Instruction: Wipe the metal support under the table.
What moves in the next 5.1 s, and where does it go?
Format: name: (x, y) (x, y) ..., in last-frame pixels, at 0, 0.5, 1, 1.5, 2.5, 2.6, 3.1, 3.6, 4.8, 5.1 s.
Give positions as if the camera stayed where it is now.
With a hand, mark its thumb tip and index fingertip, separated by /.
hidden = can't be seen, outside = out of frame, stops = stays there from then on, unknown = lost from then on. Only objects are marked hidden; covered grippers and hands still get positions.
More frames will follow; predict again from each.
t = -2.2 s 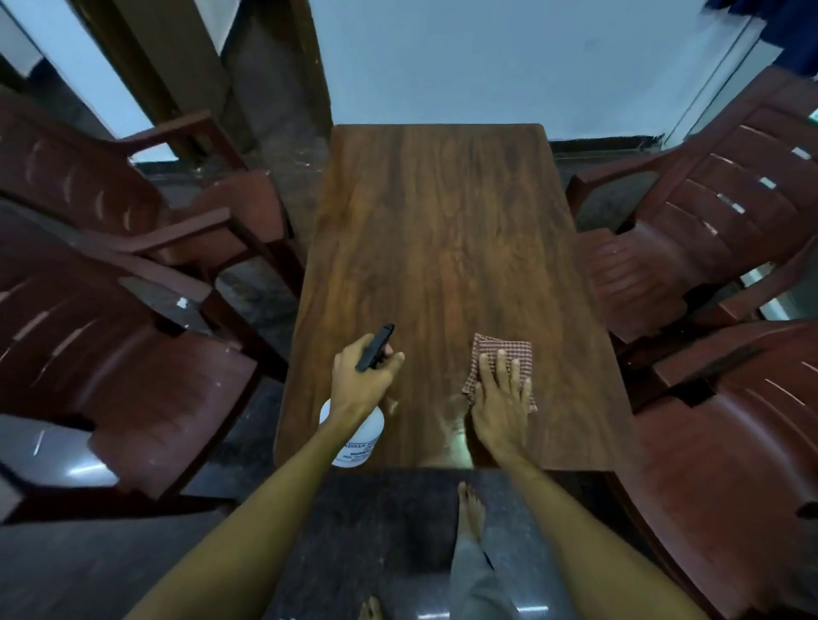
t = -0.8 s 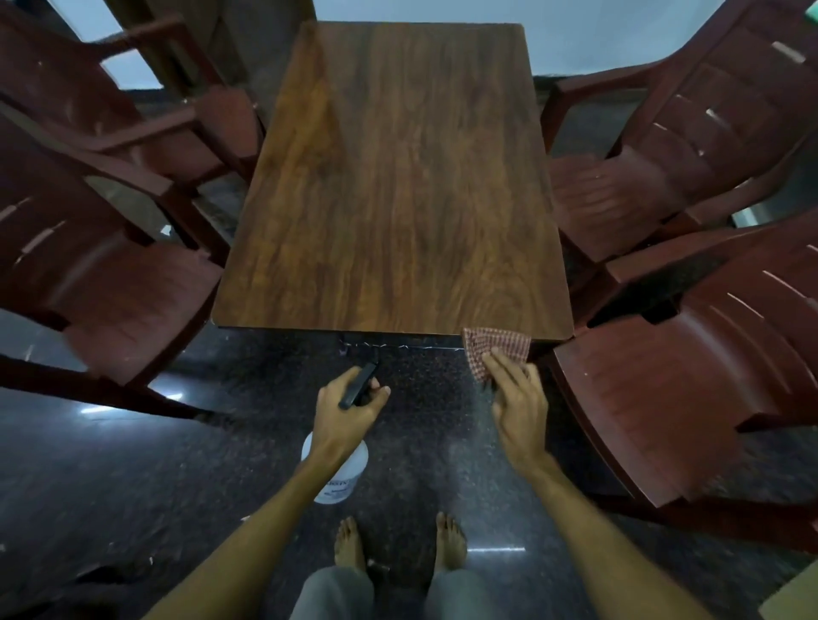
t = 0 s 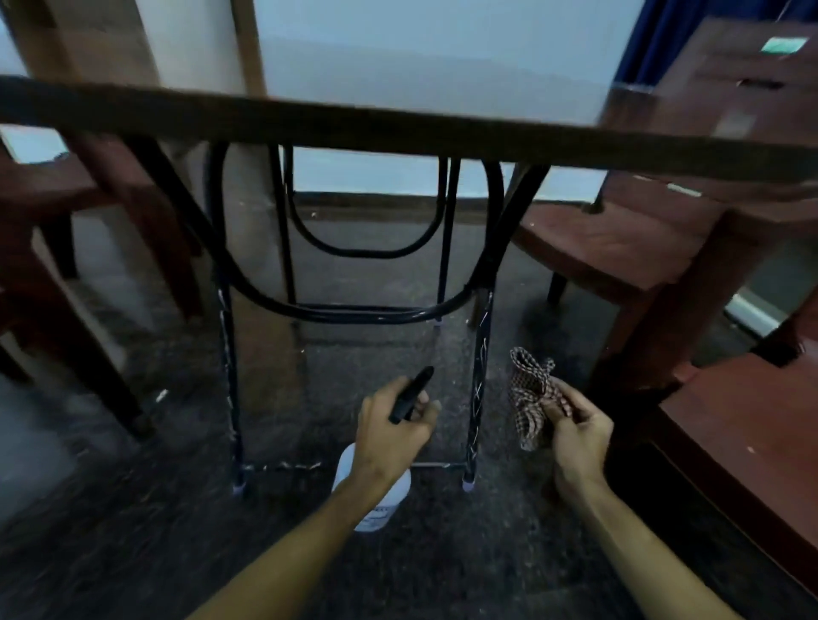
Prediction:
white spray bottle with black nozzle: (377, 483) (401, 440) (396, 436) (388, 435) (398, 502) (397, 510) (386, 510) (386, 523) (386, 549) (382, 553)
red and white checkered cloth: (534, 395) (525, 329) (482, 339) (483, 307) (528, 380) (520, 384) (477, 405) (475, 407) (477, 478) (469, 479)
left hand: (432, 404)/(426, 410) (455, 360)/(443, 371) (449, 362)/(438, 366) (437, 364)/(431, 366) (451, 436)/(439, 447) (453, 446)/(439, 454) (436, 448)/(426, 453) (433, 461)/(425, 466) (431, 492)/(424, 496) (428, 495)/(419, 496)
right hand: (542, 404)/(545, 378) (535, 334)/(543, 311) (497, 365)/(483, 337) (499, 319)/(489, 294) (539, 388)/(531, 367) (531, 392)/(524, 371) (480, 420)/(469, 403) (482, 430)/(468, 414) (487, 486)/(480, 478) (473, 493)/(466, 476)

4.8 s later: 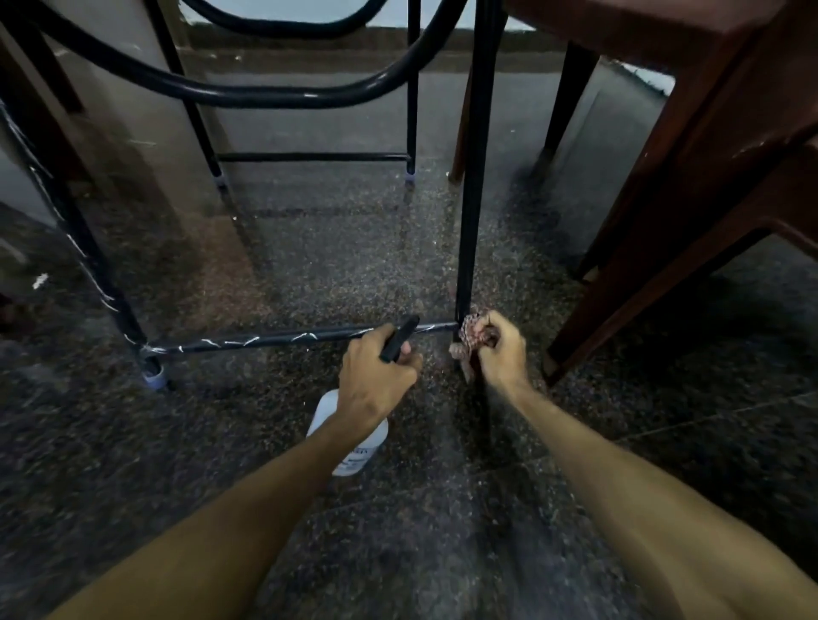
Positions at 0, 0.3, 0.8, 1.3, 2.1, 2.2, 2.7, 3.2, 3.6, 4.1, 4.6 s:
white spray bottle with black nozzle: (354, 430) (349, 435) (360, 455) (336, 447) (252, 486) (243, 497) (164, 534) (109, 537) (87, 544) (82, 548) (56, 553)
red and white checkered cloth: (472, 339) (461, 342) (523, 336) (452, 314) (404, 321) (409, 314) (292, 329) (196, 343) (200, 348) (205, 328) (151, 352)
left hand: (412, 356)/(403, 361) (408, 360)/(396, 362) (429, 376)/(417, 386) (394, 370)/(384, 372) (300, 382)/(292, 396) (289, 386)/(281, 405) (200, 402)/(193, 418) (130, 410)/(117, 429) (102, 418)/(90, 437) (108, 411)/(95, 436) (70, 420)/(56, 442)
right hand: (486, 347)/(476, 337) (467, 357)/(458, 339) (530, 357)/(520, 335) (456, 348)/(447, 315) (424, 340)/(403, 306) (429, 334)/(413, 303) (310, 358)/(286, 331) (229, 366)/(194, 347) (232, 366)/(211, 363) (222, 327)/(193, 308) (178, 356)/(162, 350)

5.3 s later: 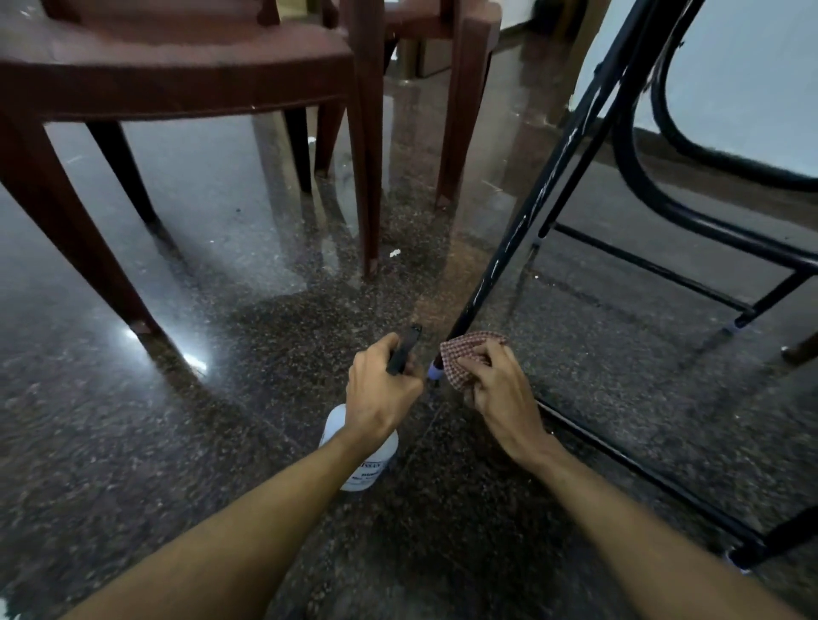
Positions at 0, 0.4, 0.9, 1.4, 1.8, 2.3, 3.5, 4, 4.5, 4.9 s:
white spray bottle with black nozzle: (364, 446) (426, 340) (434, 271) (406, 269) (411, 271) (414, 274) (411, 347) (373, 364) (386, 363) (382, 382)
red and white checkered cloth: (467, 357) (571, 250) (557, 89) (578, 198) (570, 188) (531, 153) (584, 197) (504, 221) (536, 243) (477, 330)
left hand: (408, 365)/(402, 368) (498, 242)/(485, 249) (494, 170)/(499, 165) (477, 179)/(474, 174) (479, 189)/(480, 186) (478, 187)/(478, 183) (482, 275)/(472, 280) (420, 293)/(424, 289) (438, 294)/(439, 291) (434, 322)/(433, 318)
right hand: (480, 383)/(462, 358) (586, 277)/(573, 229) (570, 149)/(550, 91) (587, 203)/(586, 174) (569, 186)/(585, 161) (529, 186)/(519, 162) (606, 229)/(603, 176) (491, 269)/(489, 255) (542, 252)/(551, 222) (482, 326)/(488, 311)

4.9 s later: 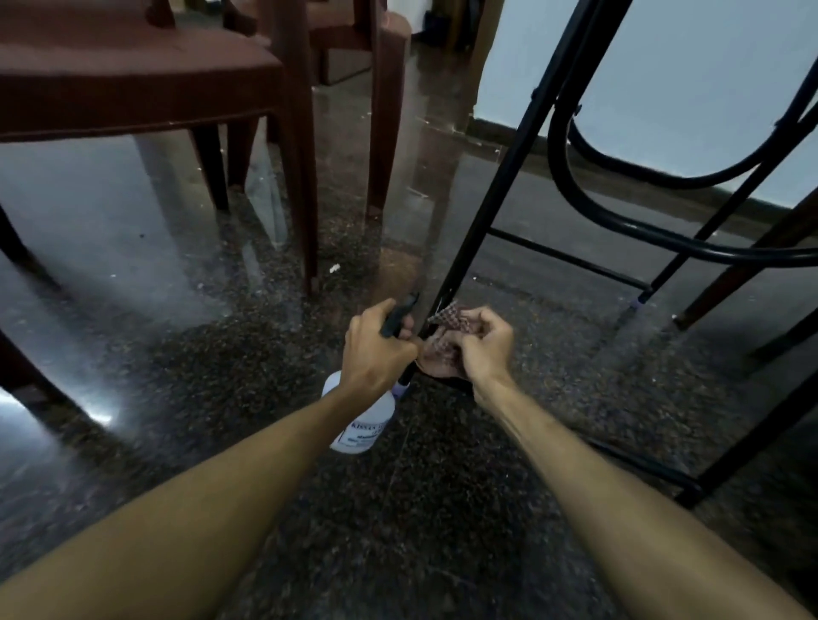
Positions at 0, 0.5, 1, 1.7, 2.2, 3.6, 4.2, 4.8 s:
white spray bottle with black nozzle: (362, 410) (343, 426) (322, 438) (328, 443) (318, 445) (509, 469) (551, 492) (584, 513)
red and white checkered cloth: (447, 340) (453, 272) (415, 314) (430, 359) (408, 336) (660, 454) (736, 498) (709, 477)
left hand: (407, 338)/(406, 335) (396, 349)/(389, 353) (372, 369)/(374, 365) (377, 376)/(376, 375) (362, 370)/(364, 369) (573, 426)/(578, 424) (619, 450)/(632, 452) (658, 472)/(664, 472)
right hand: (450, 336)/(457, 321) (461, 318)/(439, 290) (428, 361)/(412, 335) (435, 356)/(438, 335) (397, 383)/(394, 354) (679, 461)/(662, 452) (736, 523)/(762, 498) (701, 497)/(730, 487)

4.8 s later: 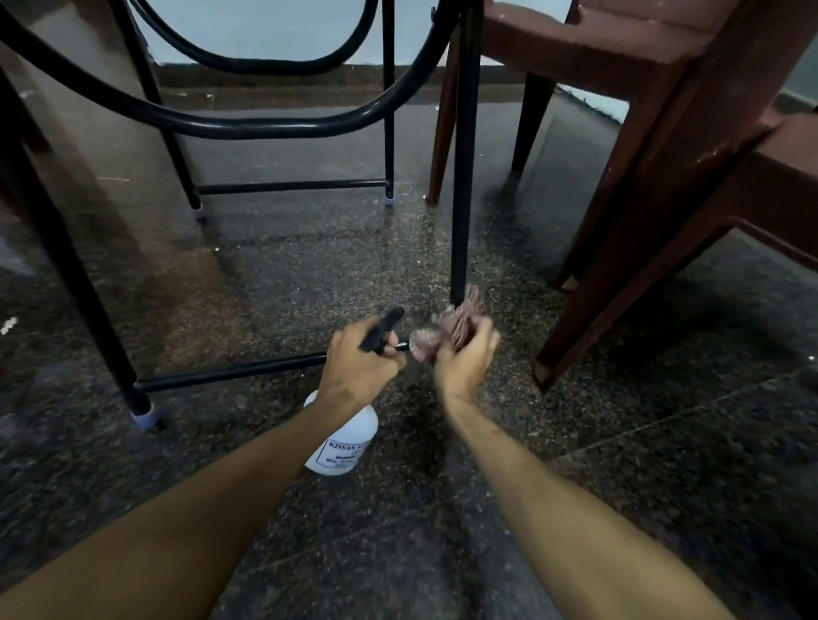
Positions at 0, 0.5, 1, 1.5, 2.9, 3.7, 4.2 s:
white spray bottle with black nozzle: (343, 431) (352, 384) (330, 311) (344, 229) hidden hidden hidden
red and white checkered cloth: (447, 327) (461, 269) (459, 134) (487, 57) outside hidden hidden
left hand: (392, 353)/(392, 351) (405, 300)/(406, 293) (384, 207)/(382, 195) (401, 108)/(401, 88) unknown
right hand: (447, 347)/(465, 326) (472, 286)/(474, 258) (462, 193)/(439, 153) (513, 74)/(499, 18) outside unknown

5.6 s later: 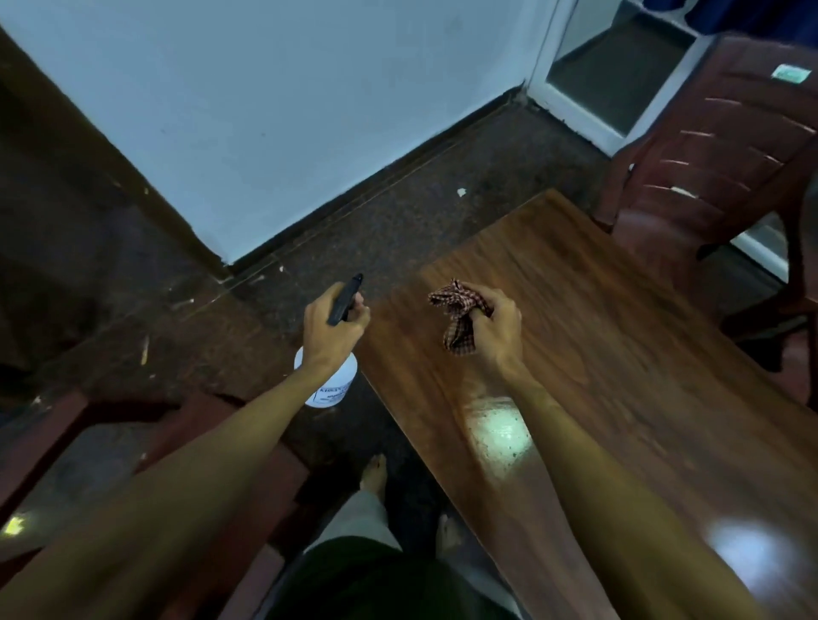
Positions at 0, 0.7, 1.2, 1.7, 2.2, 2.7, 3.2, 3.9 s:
white spray bottle with black nozzle: (327, 372) (328, 251) (297, 159) (362, 115) (435, 127) (468, 228) (467, 315) (442, 346)
red and white checkered cloth: (459, 314) (444, 242) (393, 169) (437, 162) (466, 189) (468, 287) (448, 353) (412, 399)
left hand: (362, 311)/(359, 306) (377, 213)/(375, 205) (347, 141)/(346, 135) (407, 116)/(409, 110) (469, 147)/(470, 141) (487, 250)/(484, 245) (475, 338)/(475, 335) (444, 373)/(441, 367)
right hand: (474, 316)/(460, 286) (457, 250)/(454, 219) (403, 175)/(409, 155) (443, 167)/(457, 153) (468, 195)/(485, 192) (466, 293)/(477, 287) (446, 361)/(454, 351) (406, 401)/(413, 408)

